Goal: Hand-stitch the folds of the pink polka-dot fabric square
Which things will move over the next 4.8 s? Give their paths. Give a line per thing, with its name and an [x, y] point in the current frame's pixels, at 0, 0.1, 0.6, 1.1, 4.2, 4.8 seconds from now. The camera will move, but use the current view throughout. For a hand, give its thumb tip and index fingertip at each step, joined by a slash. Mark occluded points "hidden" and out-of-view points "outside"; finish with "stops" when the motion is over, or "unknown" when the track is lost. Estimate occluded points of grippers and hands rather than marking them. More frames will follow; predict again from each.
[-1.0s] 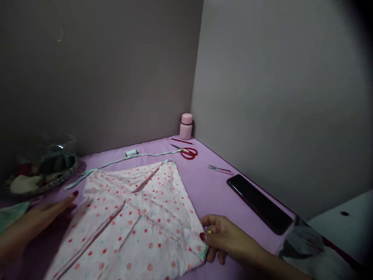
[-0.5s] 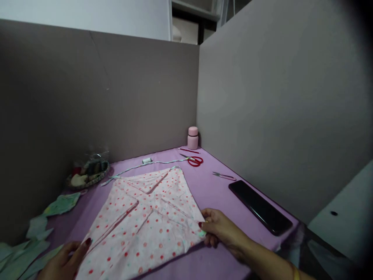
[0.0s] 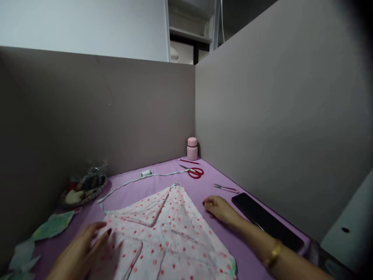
pink polka-dot fabric square: [159, 245] [159, 245] [158, 227] [154, 223] [149, 245] [150, 245]
left hand: [114, 223]/[113, 219] [118, 216]/[116, 212] [125, 200]/[119, 207] [137, 209]/[133, 198] unknown
right hand: [205, 204]/[204, 207] [198, 197]/[198, 200] [180, 184]/[179, 186] [157, 194]/[155, 182] [217, 240]/[211, 217] outside/[173, 273]

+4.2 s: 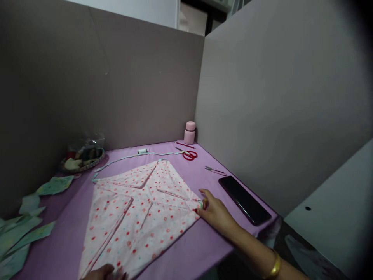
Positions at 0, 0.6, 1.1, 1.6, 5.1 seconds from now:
pink polka-dot fabric square: [142, 208] [141, 201] stops
right hand: [199, 208]/[198, 191] [171, 270]/[159, 225] [147, 228]/[142, 201] [124, 200]/[127, 195] [194, 59]/[197, 62]

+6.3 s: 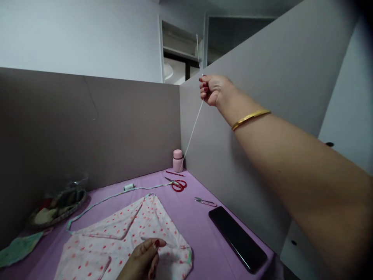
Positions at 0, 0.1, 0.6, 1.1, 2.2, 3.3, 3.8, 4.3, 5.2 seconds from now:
needle with white thread: [202, 100] [202, 100] [202, 121] hidden hidden hidden hidden hidden hidden
left hand: [160, 241]/[165, 247] [161, 243]/[166, 249] [158, 213]/[161, 215] [153, 247]/[150, 228] [160, 276]/outside outside outside outside outside/[141, 264]
right hand: [202, 78]/[202, 81] [202, 79]/[203, 81] [197, 91]/[196, 92] [178, 172]/[179, 172] [184, 258]/[184, 248] [176, 278]/[171, 260] [176, 277]/[172, 260] [177, 277]/[172, 262] outside

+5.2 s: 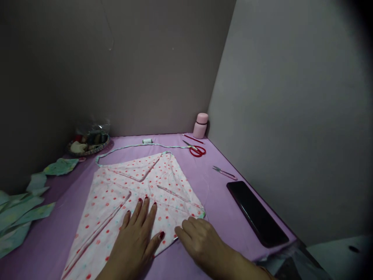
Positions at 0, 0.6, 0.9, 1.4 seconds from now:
left hand: [157, 231]/[157, 205] [162, 232]/[173, 229] [158, 240]/[169, 235] [157, 237]/[163, 240]
right hand: [184, 236]/[182, 243] [185, 232]/[181, 227] [183, 227]/[181, 237] [181, 230]/[179, 238]

